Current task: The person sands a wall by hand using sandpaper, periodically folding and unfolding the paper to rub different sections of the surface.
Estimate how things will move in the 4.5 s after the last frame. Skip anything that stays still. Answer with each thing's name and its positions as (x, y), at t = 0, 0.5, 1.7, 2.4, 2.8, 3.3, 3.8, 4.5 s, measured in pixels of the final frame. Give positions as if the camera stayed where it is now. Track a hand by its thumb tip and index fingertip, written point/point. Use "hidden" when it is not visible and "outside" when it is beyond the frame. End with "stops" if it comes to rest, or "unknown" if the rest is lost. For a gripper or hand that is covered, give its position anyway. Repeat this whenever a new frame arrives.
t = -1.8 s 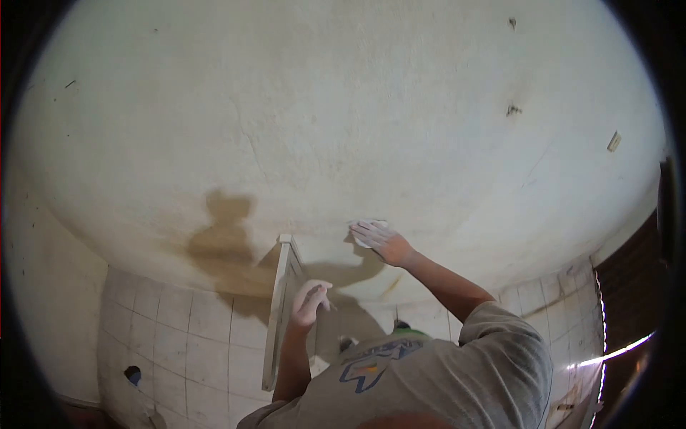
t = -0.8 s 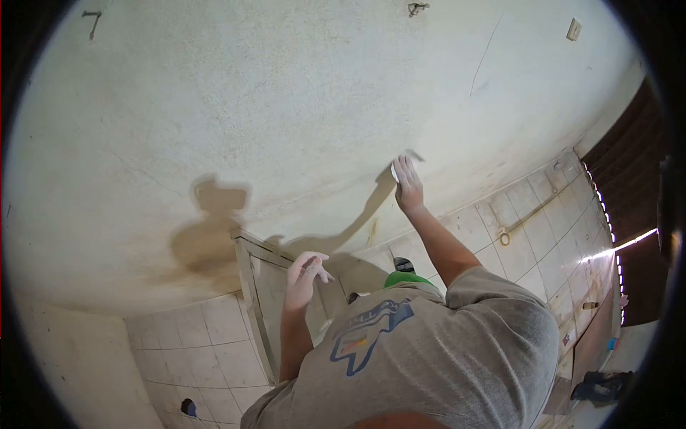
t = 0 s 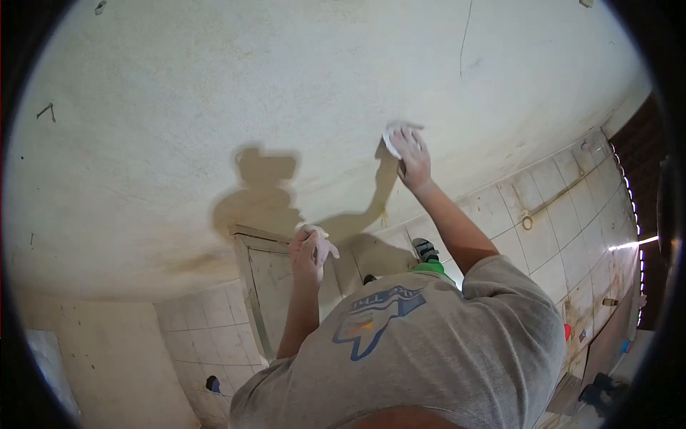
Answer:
piece of reddish-brown sandpaper: (401, 138) (401, 202) (370, 108) (335, 153) (398, 154) (351, 243) (217, 90) (319, 210)
left hand: (312, 231)/(320, 235) (389, 197)/(401, 193) (391, 96)/(389, 81) (355, 159)/(340, 152) (403, 172)/(402, 148) (356, 243)/(354, 251) (242, 114)/(211, 79) (328, 228)/(321, 213)
right hand: (401, 153)/(393, 133) (411, 183)/(397, 188) (506, 172)/(487, 178) (486, 171)/(484, 181) (482, 152)/(485, 164) (480, 146)/(483, 163) (418, 187)/(426, 200) (385, 210)/(399, 222)

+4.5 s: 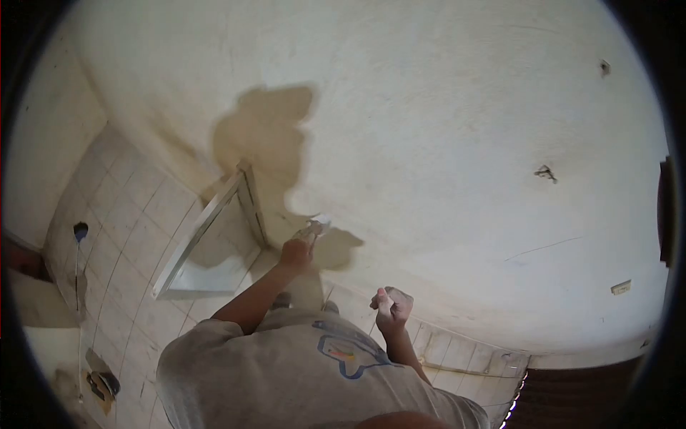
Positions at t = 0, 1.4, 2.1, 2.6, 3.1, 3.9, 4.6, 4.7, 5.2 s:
piece of reddish-brown sandpaper: (317, 226) (342, 265) (376, 288) (387, 301) (384, 311) (506, 141) (460, 56) (430, 77) outside
left hand: (309, 245)/(315, 229) (335, 268)/(338, 261) (363, 288)/(361, 278) (381, 307)/(376, 301) (375, 316)/(371, 310) (306, 238)/(317, 223) (308, 47)/(306, 38) outside unknown
right hand: (381, 288)/(378, 304) (363, 293)/(368, 278) (383, 300)/(384, 292) (389, 324)/(402, 286) (385, 334)/(396, 296) (492, 160)/(526, 132) (451, 64)/(481, 28) (420, 94)/(439, 51) outside

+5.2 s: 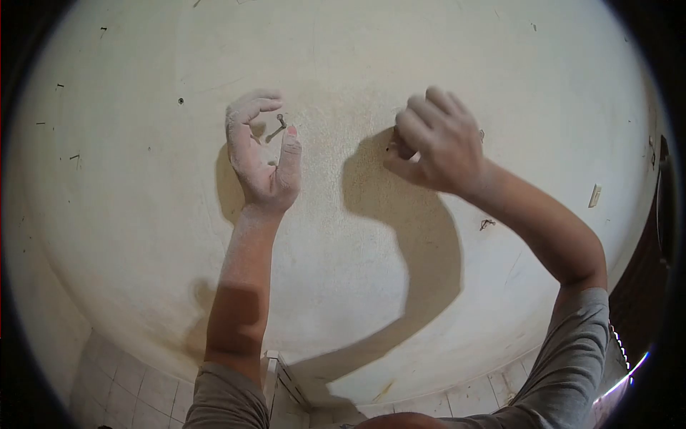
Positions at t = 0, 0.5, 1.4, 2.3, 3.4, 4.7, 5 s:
piece of reddish-brown sandpaper: (403, 143) (361, 98) (347, 119) (330, 192) (364, 121) (312, 202) (336, 129)
left hand: (291, 124)/(273, 100) (294, 119)/(296, 124) (293, 117)/(293, 125) (285, 113)/(296, 123) (303, 124)/(300, 133) (261, 127)/(276, 127) (262, 126)/(273, 131)
right hand: (395, 150)/(409, 135) (366, 118)/(374, 98) (355, 138)/(357, 112) (335, 200)/(329, 176) (365, 134)/(375, 113) (316, 207)/(314, 195) (330, 135)/(349, 125)

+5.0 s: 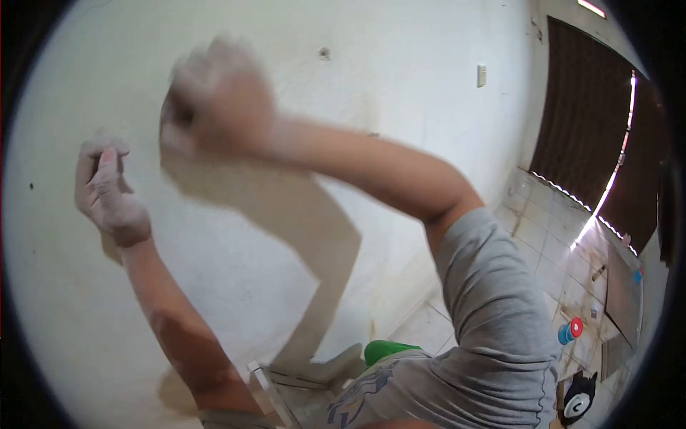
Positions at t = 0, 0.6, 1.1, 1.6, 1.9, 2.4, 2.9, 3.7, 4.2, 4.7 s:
piece of reddish-brown sandpaper: (180, 112) (196, 163) (222, 146) (221, 127) (234, 170) (243, 184) (227, 137) (241, 89) (235, 92) (226, 52)
left hand: (104, 153)/(117, 152) (136, 149)/(135, 133) (145, 132)/(137, 139) (156, 100)/(164, 129) (156, 95)/(178, 121) (165, 95)/(183, 118) (161, 101)/(175, 130) (167, 93)/(177, 128) (165, 93)/(178, 123) (146, 109)/(160, 137)
right hand: (177, 122)/(191, 100) (199, 157)/(184, 136) (222, 125)/(196, 116) (236, 126)/(222, 111) (237, 166)/(222, 151) (243, 178)/(235, 165) (233, 130)/(227, 119) (250, 111)/(246, 98) (243, 105)/(233, 81) (228, 68)/(231, 42)

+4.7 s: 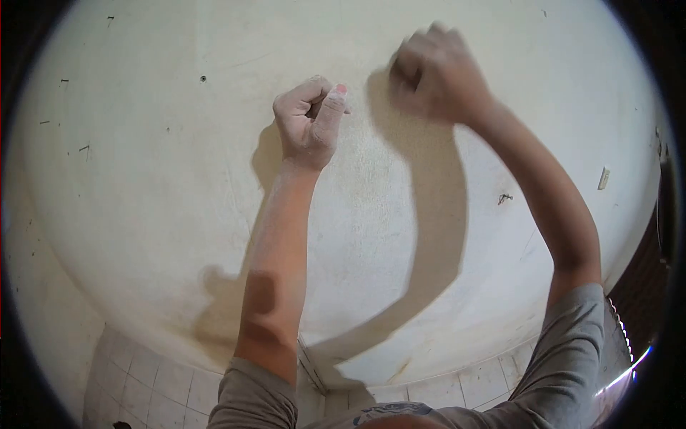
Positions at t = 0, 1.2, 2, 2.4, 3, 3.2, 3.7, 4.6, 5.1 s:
piece of reddish-brown sandpaper: (405, 73) (370, 203) (408, 60) (408, 62) (370, 230) (408, 81) (379, 225) (453, 87) (452, 82)
left hand: (336, 86)/(336, 112) (335, 93)/(334, 115) (320, 111)/(336, 113) (345, 98)/(335, 111) (335, 105)/(338, 112) (326, 100)/(337, 112) (337, 101)/(337, 116) (328, 100)/(331, 118) (338, 94)/(330, 114)
right hand: (403, 87)/(411, 67) (378, 216)/(364, 193) (404, 72)/(424, 57) (402, 77)/(423, 57) (382, 248)/(369, 238) (407, 86)/(413, 75) (385, 229)/(379, 218) (441, 86)/(454, 79) (438, 90)/(458, 82)

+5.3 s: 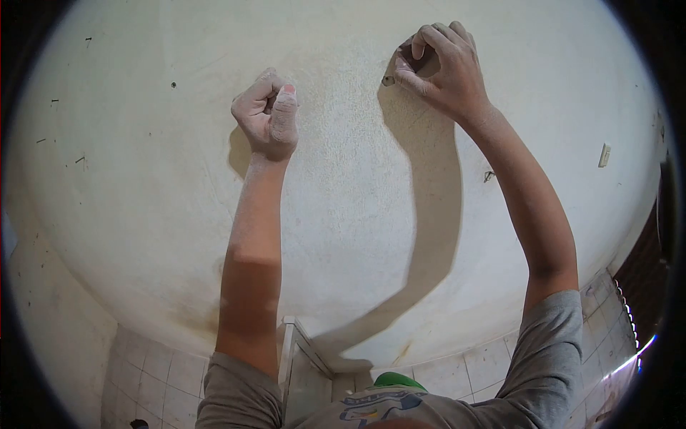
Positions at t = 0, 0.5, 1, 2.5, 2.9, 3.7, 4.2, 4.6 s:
piece of reddish-brown sandpaper: (418, 57) (419, 59) (417, 59) (363, 154) (374, 32) (451, 348) (466, 368) (471, 326)
left hand: (288, 85)/(286, 105) (282, 84)/(281, 107) (283, 82)/(282, 105) (286, 81)/(288, 104) (286, 83)/(288, 103) (447, 361)/(442, 335) (469, 381)/(461, 370) (474, 347)/(469, 339)
right hand: (404, 67)/(424, 56) (401, 64)/(418, 55) (401, 64)/(422, 55) (364, 161)/(371, 157) (367, 35)/(383, 26) (457, 337)/(446, 345) (472, 380)/(458, 372) (479, 333)/(476, 322)

